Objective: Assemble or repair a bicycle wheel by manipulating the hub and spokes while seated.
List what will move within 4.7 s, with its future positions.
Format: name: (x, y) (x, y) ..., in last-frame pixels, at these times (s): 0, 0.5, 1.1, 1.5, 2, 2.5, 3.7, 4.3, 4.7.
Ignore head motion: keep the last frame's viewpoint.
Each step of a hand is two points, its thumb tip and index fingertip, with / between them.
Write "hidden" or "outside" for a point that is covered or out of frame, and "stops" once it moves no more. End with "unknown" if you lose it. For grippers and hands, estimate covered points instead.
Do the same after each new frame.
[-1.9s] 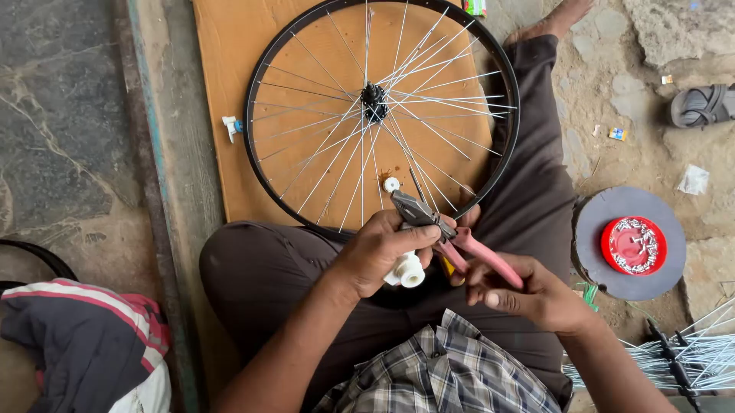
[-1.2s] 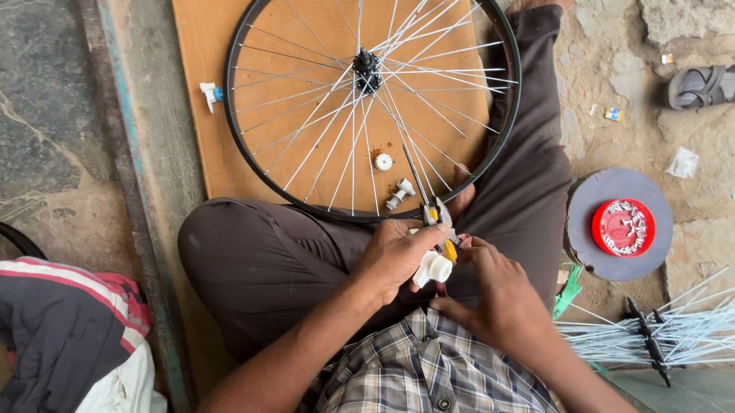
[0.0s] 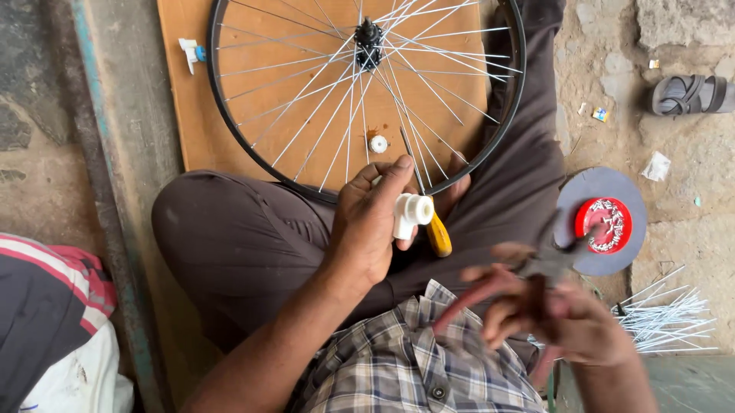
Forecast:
pink-handled pliers: (537, 275) (476, 199) (464, 196) (453, 219) (458, 210) (459, 209) (514, 240) (472, 306) (472, 306)
white plastic tap body: (410, 213) (417, 227) (416, 241) (418, 250) (425, 228) (428, 220) (395, 211) (331, 187) (322, 184)
left hand: (401, 161)/(408, 178) (417, 171)/(425, 184) (426, 184)/(443, 202) (440, 194)/(441, 219) (428, 163)/(435, 186) (428, 156)/(436, 173) (391, 154)/(398, 171) (314, 138)/(329, 158) (302, 132)/(321, 148)
right hand: (543, 323)/(499, 255) (484, 230)/(465, 169) (476, 227)/(456, 172) (464, 239)/(448, 194) (464, 228)/(456, 188) (457, 224)/(458, 187) (532, 257)/(509, 213) (409, 195)/(403, 176) (382, 170)/(381, 156)

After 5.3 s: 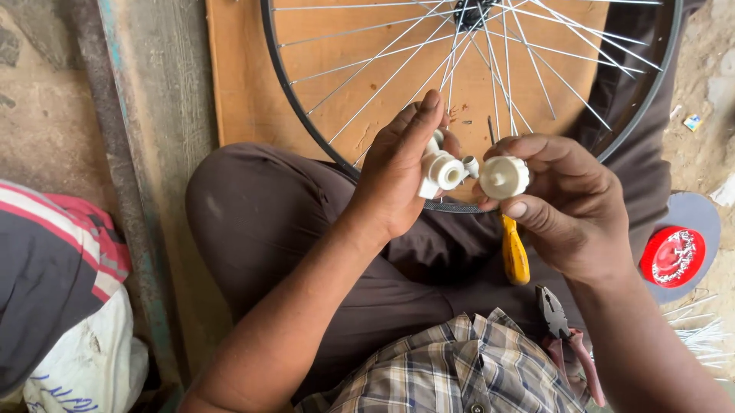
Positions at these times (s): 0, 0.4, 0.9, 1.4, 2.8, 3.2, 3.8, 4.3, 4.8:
white plastic tap body: (440, 169) (446, 174) (455, 175) (462, 177) (420, 154) (432, 158) (437, 169) stops
round white tap knob: (503, 177) (485, 180) (466, 191) (468, 194) (427, 169) (438, 170) (445, 179) stops
left hand: (428, 97)/(445, 121) (432, 101)/(450, 129) (449, 105)/(468, 137) (465, 107)/(479, 139) (415, 86)/(431, 114) (429, 91)/(445, 117) (442, 104)/(455, 132) (442, 102)/(456, 131) (443, 106)/(457, 124)
right hand: (516, 208)/(508, 163) (485, 211)/(493, 156) (447, 220)/(479, 153) (455, 223)/(480, 168) (511, 185)/(519, 174) (492, 201)/(491, 180) (454, 204)/(454, 185) (461, 206)/(465, 185) (464, 194)/(467, 183)

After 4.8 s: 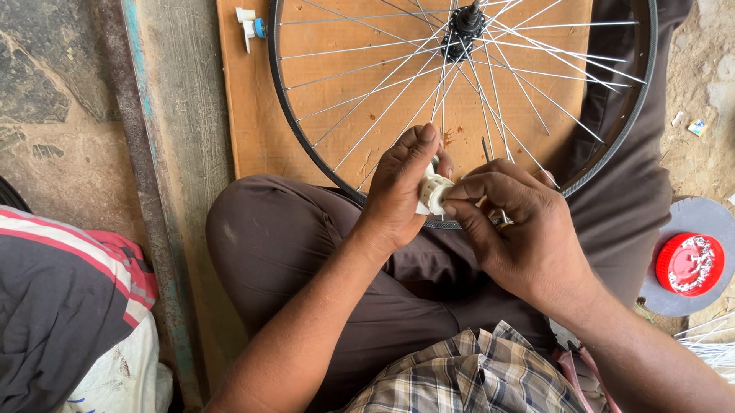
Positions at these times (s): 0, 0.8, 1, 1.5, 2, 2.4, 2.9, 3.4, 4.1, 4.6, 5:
right hand: (451, 212)/(453, 201) (453, 211)/(455, 191) (454, 210)/(454, 201) (457, 200)/(472, 184) (455, 209)/(458, 196) (461, 209)/(461, 195) (465, 206)/(469, 197) (450, 212)/(452, 192) (446, 210)/(455, 190) (446, 220)/(447, 191) (456, 226)/(458, 196)

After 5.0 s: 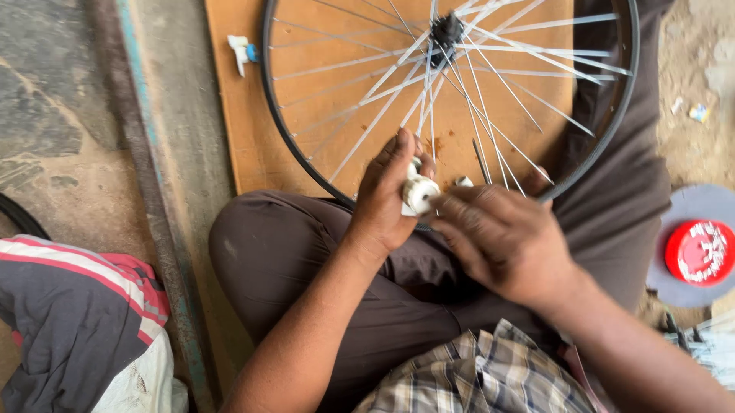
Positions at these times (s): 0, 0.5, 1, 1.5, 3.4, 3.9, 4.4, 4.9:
white plastic tap body: (413, 187) (418, 183) (410, 196) (412, 193) (422, 203) (420, 212) (433, 216) (426, 210)
round white tap knob: (421, 195) (422, 191) (416, 195) (426, 201) (434, 214) (432, 221) (443, 226) (436, 219)
yellow-handled screwdriver: (481, 163) (509, 235) (576, 304) (572, 299) (551, 305) (541, 308) (547, 319) (545, 312)
left hand: (397, 134)/(418, 150) (407, 138)/(424, 150) (420, 150)/(416, 153) (426, 150)/(417, 150) (417, 152)/(422, 167) (421, 158)/(425, 171) (432, 162)/(435, 177) (424, 158)/(425, 178)
right hand: (441, 228)/(439, 199) (496, 275)/(521, 232) (609, 340)/(623, 312) (602, 349)/(605, 318) (573, 342)/(583, 316) (571, 340)/(560, 318) (571, 352)/(562, 320) (561, 347)/(568, 316)

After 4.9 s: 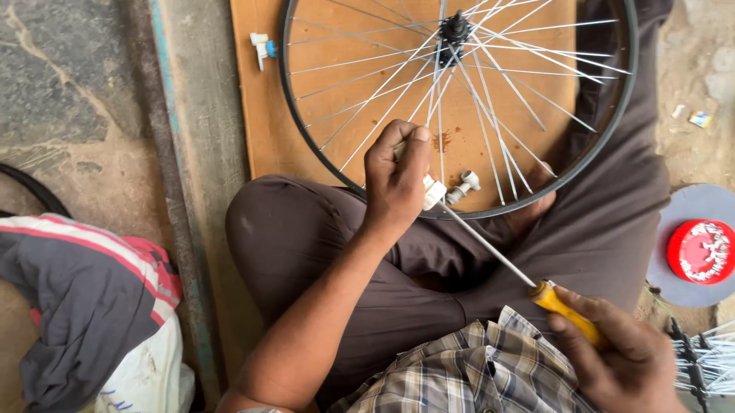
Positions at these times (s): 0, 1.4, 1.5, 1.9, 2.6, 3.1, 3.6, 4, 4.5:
white plastic tap body: (425, 186) (429, 168) (427, 167) (380, 154) (460, 195) (457, 186) (469, 187) stops
round white tap knob: (434, 195) (445, 190) (443, 189) (386, 160) (468, 187) (471, 177) (485, 183) stops
yellow-handled screwdriver: (541, 293) (543, 304) (541, 302) outside hidden hidden (660, 275) stops
left hand: (423, 134)/(424, 155) (445, 152)/(430, 140) (442, 152)/(428, 141) (385, 120)/(375, 124) (454, 156)/(462, 164) (451, 153)/(457, 167) (463, 144)/(455, 178) stops
right hand: (556, 325)/(563, 295) (563, 339)/(576, 317) (562, 338)/(573, 315) (733, 346)/outside (607, 233)/(611, 197) (471, 189)/(475, 167) (488, 183)/(478, 176) (479, 199)/(483, 170) (482, 201)/(482, 169)

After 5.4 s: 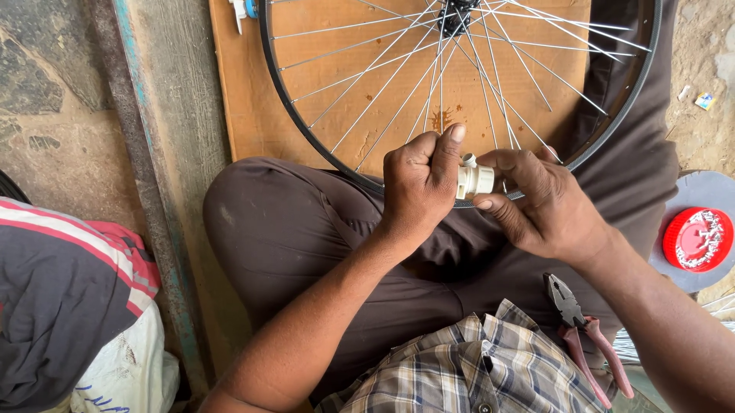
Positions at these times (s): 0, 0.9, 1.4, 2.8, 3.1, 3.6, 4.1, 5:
white plastic tap body: (463, 181) (471, 186) (469, 189) (472, 197) (468, 208) (443, 161) (422, 129) (364, 133)
round white tap knob: (483, 180) (488, 183) (486, 190) (490, 200) (491, 213) (448, 178) (424, 134) (364, 138)
left hand: (461, 132)/(449, 171) (473, 137)/(456, 173) (473, 137)/(453, 178) (480, 150)/(464, 179) (473, 161)/(458, 183) (456, 131)/(463, 128) (431, 84)/(436, 95) (373, 86)/(376, 106)
right hand: (479, 202)/(485, 168) (483, 201)/(475, 196) (478, 209)/(480, 188) (485, 220)/(495, 199) (491, 225)/(508, 207) (472, 205)/(499, 166) (600, 246)/(627, 221) (704, 296)/(705, 287)

